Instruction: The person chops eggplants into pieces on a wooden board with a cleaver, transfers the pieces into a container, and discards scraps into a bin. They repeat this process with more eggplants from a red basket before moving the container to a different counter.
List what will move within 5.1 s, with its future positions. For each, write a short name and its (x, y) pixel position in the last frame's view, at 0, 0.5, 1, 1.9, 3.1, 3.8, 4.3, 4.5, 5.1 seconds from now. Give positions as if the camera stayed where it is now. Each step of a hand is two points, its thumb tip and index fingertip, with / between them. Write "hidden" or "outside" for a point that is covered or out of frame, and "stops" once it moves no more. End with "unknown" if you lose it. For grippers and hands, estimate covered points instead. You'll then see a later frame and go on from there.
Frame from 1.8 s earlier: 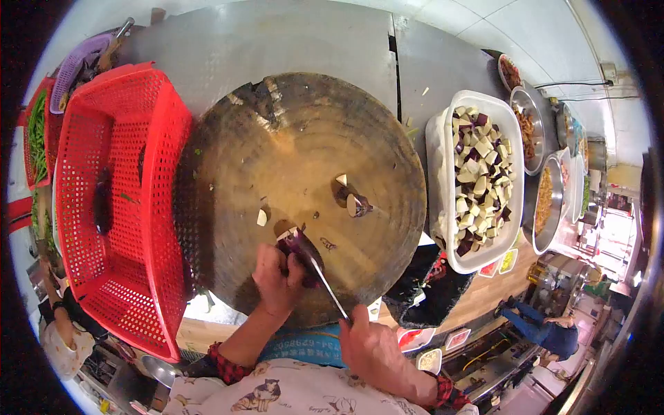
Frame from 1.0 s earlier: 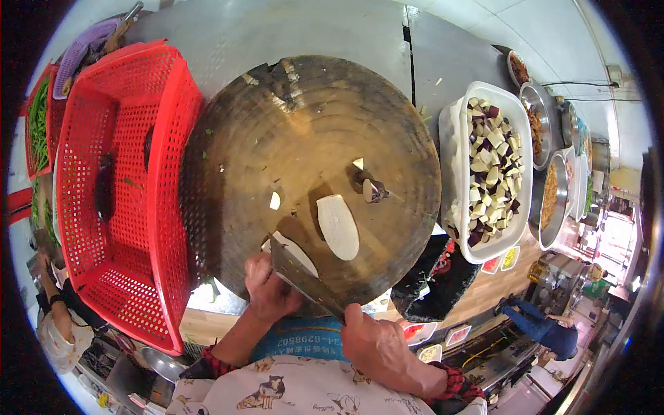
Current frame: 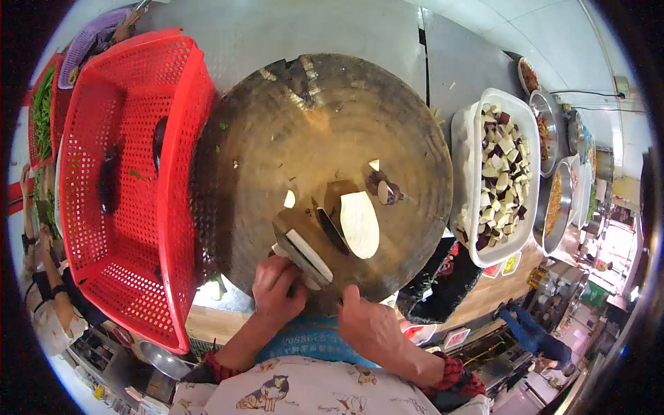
cleaver with wooden handle: (302, 259) (392, 252) (363, 270) (313, 254) (287, 285) (441, 259) (303, 297) (297, 267) (310, 266)
eggplant half: (303, 259) (324, 252) (317, 261) (309, 253) (355, 226) stops
eggplant half: (359, 224) (359, 224) (359, 224) (359, 224) (359, 224) (383, 228) (204, 253) (224, 256) (299, 256)
left hand: (298, 281)/(297, 271) (307, 265)/(323, 245) (321, 275)/(308, 241) (303, 286)/(301, 270) (272, 297)/(268, 288) (362, 245)/(382, 226) (214, 249)/(191, 217) (244, 259)/(225, 255) (296, 261)/(285, 263)
right hand: (341, 309)/(352, 304) (385, 314)/(399, 310) (375, 317)/(388, 313) (339, 306)/(352, 303) (319, 330)/(332, 328) (418, 309)/(425, 299) (346, 331)/(350, 317) (336, 312)/(344, 302) (337, 323)/(350, 318)

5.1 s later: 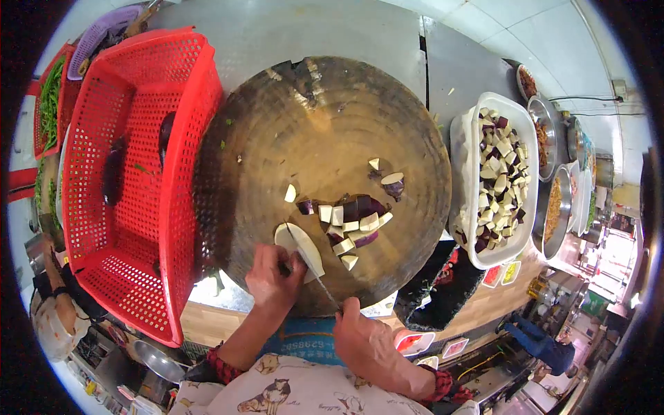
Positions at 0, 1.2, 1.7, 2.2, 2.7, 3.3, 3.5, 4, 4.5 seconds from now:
cleaver with wooden handle: (308, 261) (341, 263) (340, 265) (317, 281) (288, 265) (414, 270) (394, 251) (364, 225) (550, 210)
pile of diced eggplant: hidden hidden hidden hidden hidden (337, 227) (353, 222) (344, 223) (544, 196)
left hand: (294, 256)/(284, 257) (277, 260)/(295, 237) (303, 277)/(294, 245) (293, 283)/(291, 265) (287, 287)/(282, 273) (329, 247)/(289, 199) (364, 260)/(333, 188) (360, 244)/(343, 210) (546, 203)/(553, 170)
right hand: (334, 320)/(347, 315) (351, 326)/(364, 317) (354, 324)/(367, 319) (341, 313)/(356, 308) (320, 311)/(336, 308) (402, 305)/(399, 306) (387, 285)/(384, 284) (359, 279)/(359, 274) (525, 246)/(527, 234)

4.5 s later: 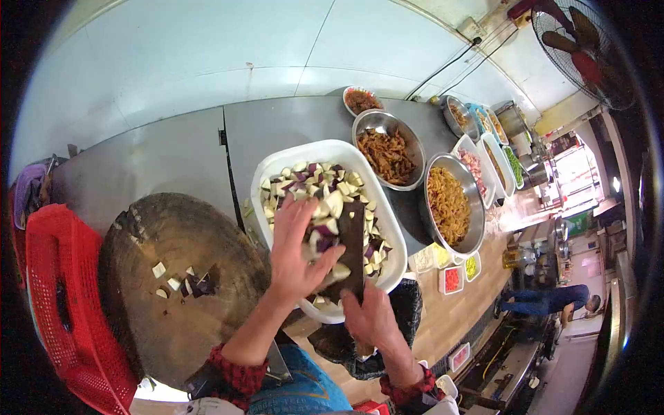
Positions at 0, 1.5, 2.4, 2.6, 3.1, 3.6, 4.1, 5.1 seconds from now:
cleaver with wooden handle: (351, 244) (226, 339) (298, 348) (304, 360) (250, 361) (182, 316) stops
white plastic tub of diced eggplant: (327, 223) (327, 223) (327, 223) (327, 223) (327, 223) (327, 223) (327, 233) (445, 382)
left hand: (334, 242)/(317, 205) (193, 322)/(185, 318) (218, 301)/(215, 287) (220, 293)/(216, 282) (184, 323)/(179, 305) (147, 330)/(151, 327) (279, 367)/(273, 339) (437, 386)/(435, 380)
right hand: (346, 292)/(349, 277) (248, 372)/(249, 369) (308, 380)/(304, 373) (315, 389)/(311, 380) (267, 395)/(265, 385) (329, 328)/(328, 330) (345, 302)/(345, 300) (437, 414)/(437, 412)

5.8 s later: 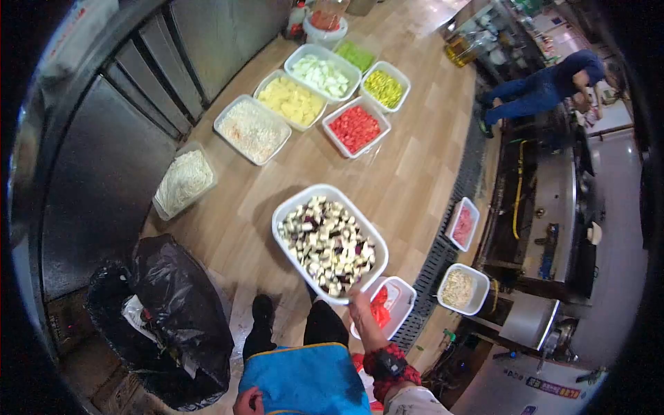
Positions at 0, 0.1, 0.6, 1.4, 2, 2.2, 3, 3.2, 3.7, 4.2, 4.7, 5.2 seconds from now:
white plastic tub of diced eggplant: (329, 244) (324, 222) (304, 186) stops
left hand: (261, 400)/(256, 392) (263, 390)/(259, 384) (266, 390)/(261, 386) outside unknown
right hand: (350, 291)/(351, 289) (344, 264)/(345, 263) (326, 234)/(325, 227) (213, 387)/(209, 376) outside/(184, 413) (177, 382)/(178, 373) unknown

